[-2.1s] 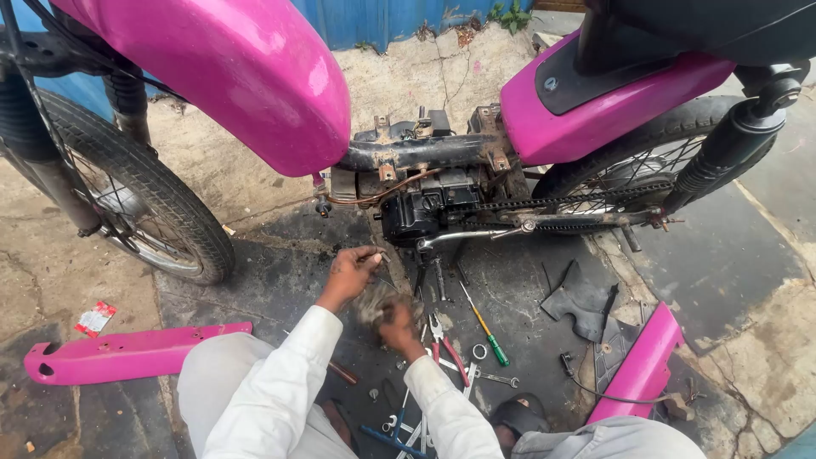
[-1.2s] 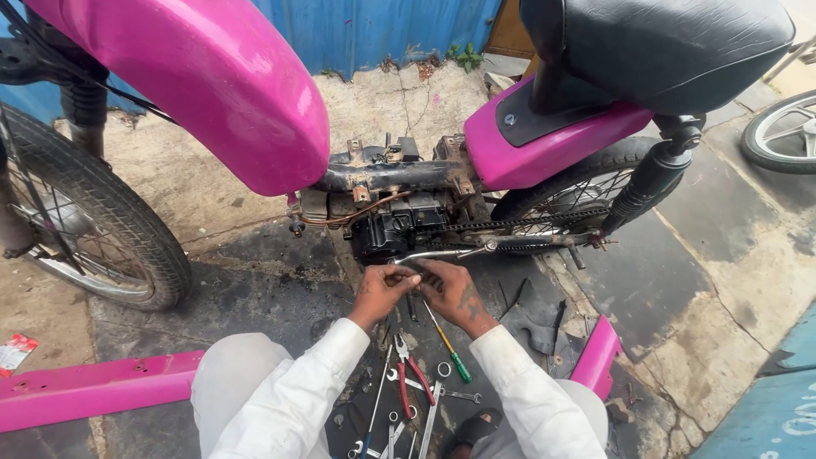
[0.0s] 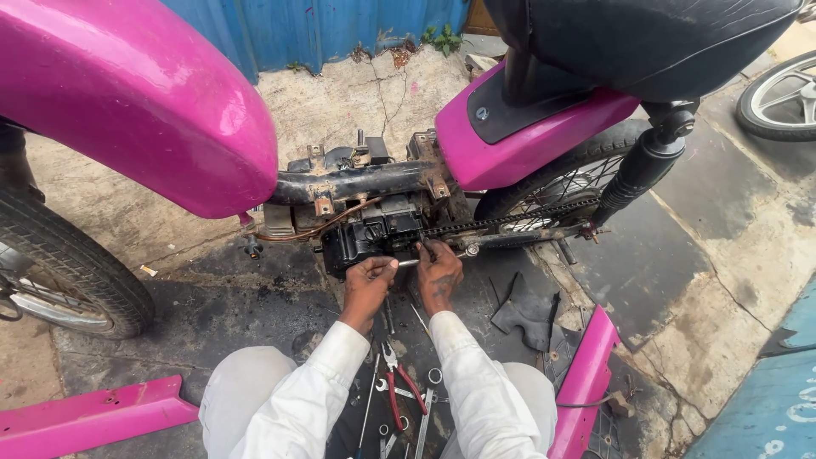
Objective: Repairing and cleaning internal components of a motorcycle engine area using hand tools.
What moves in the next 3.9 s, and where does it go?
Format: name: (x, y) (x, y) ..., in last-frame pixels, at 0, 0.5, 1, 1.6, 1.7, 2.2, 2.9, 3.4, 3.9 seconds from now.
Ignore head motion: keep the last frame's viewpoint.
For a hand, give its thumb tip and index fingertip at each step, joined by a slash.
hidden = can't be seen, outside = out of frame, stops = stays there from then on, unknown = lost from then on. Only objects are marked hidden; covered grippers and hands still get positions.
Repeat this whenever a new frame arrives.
left hand: (397, 264)/(396, 263) (390, 262)/(388, 261) (395, 266)/(393, 266) (400, 271)/(398, 270) (398, 272)/(396, 271) (388, 273)/(386, 272) (383, 279)/(382, 278) (376, 294)/(373, 293) (382, 301)/(378, 301)
right hand: (421, 245)/(427, 242) (418, 238)/(422, 239) (419, 236)/(423, 241) (422, 240)/(425, 251) (420, 240)/(427, 250) (427, 242)/(433, 244) (432, 242)/(439, 243) outside/(357, 400) unknown

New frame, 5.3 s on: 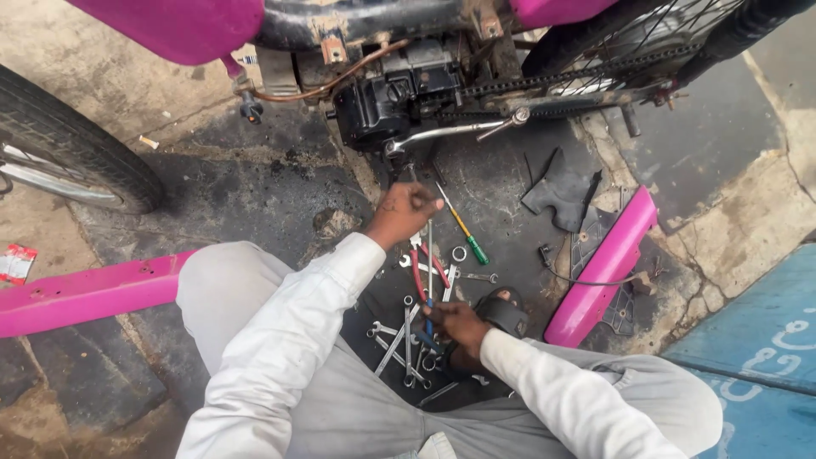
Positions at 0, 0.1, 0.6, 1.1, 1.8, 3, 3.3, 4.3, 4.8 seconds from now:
blue T-handle socket wrench: (430, 278) (457, 258) (470, 224) (475, 204) (468, 200) (487, 232) (493, 233) (487, 222) (492, 228)
left hand: (439, 206)/(429, 199) (445, 220)/(432, 215) (455, 217)/(456, 202) (459, 214)/(457, 189) (474, 227)/(476, 234) (476, 245)/(477, 242) stops
right hand: (425, 310)/(422, 318) (443, 310)/(437, 317) (465, 275)/(465, 262) (476, 262)/(485, 245) (491, 270)/(488, 256) (499, 289)/(509, 275) (488, 295)/(499, 278) (489, 282)/(481, 286) (480, 292)/(495, 281)

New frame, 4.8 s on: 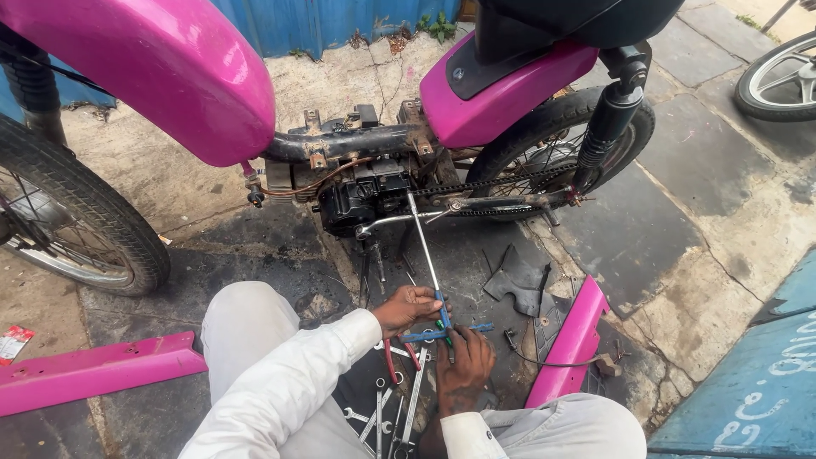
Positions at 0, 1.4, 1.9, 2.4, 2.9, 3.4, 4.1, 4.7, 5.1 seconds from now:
right hand: (441, 341)/(453, 329) (444, 339)/(453, 325) (453, 331)/(449, 336) (445, 340)/(453, 325) (454, 332)/(459, 325) (459, 337)/(464, 323) (451, 334)/(460, 322) (464, 329)/(466, 326) (449, 339)/(460, 323)

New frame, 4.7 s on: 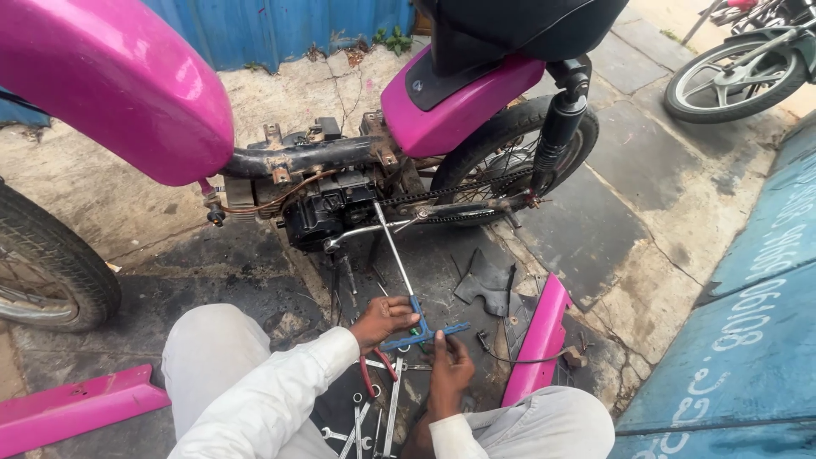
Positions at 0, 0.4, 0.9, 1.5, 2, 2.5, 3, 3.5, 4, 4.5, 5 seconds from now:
right hand: (438, 337)/(440, 334) (423, 348)/(434, 331) (429, 340)/(437, 334) (442, 337)/(436, 342) (428, 342)/(437, 331) (438, 336)/(434, 338) (435, 346)/(440, 331) (428, 341)/(437, 333) stops

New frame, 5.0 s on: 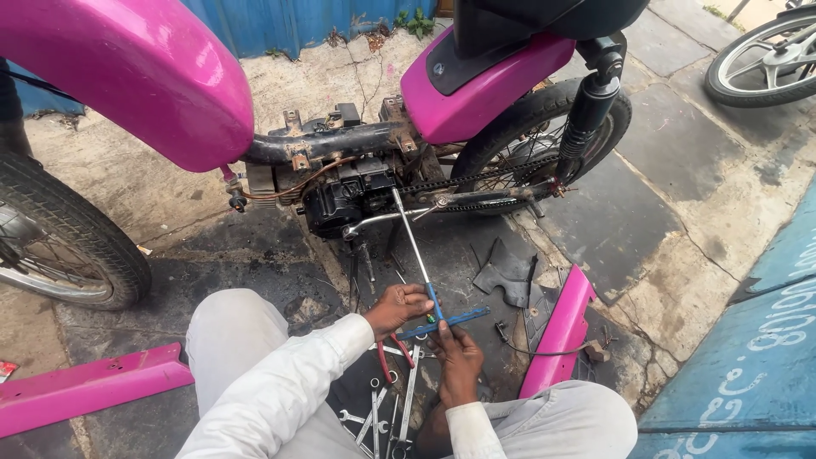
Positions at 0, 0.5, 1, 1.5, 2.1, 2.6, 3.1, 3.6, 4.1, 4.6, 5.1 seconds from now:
right hand: (444, 326)/(441, 325) (444, 329)/(453, 312) (439, 325)/(446, 318) (462, 324)/(466, 315) (434, 331)/(445, 316) (450, 321)/(442, 321) (432, 333)/(444, 314) (433, 328)/(446, 317) (450, 323)/(439, 322) (429, 335)/(444, 315) (438, 326)/(443, 320)

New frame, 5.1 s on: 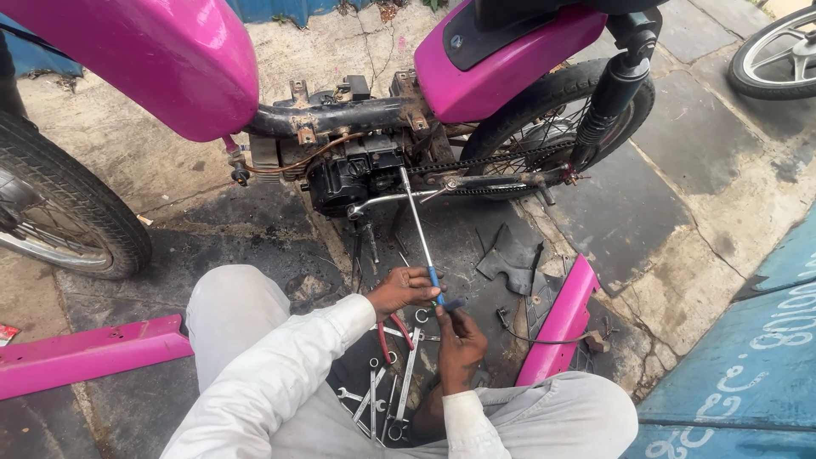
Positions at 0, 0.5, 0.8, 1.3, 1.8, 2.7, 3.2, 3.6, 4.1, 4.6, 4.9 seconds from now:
right hand: (442, 313)/(446, 307) (451, 318)/(458, 310) (436, 318)/(451, 307) (449, 312)/(453, 307) (457, 315)/(467, 308) (455, 309)/(451, 308) (457, 315)/(471, 306) (435, 316)/(451, 302) (452, 308)/(447, 310) (453, 313)/(471, 300) (430, 316)/(446, 297)

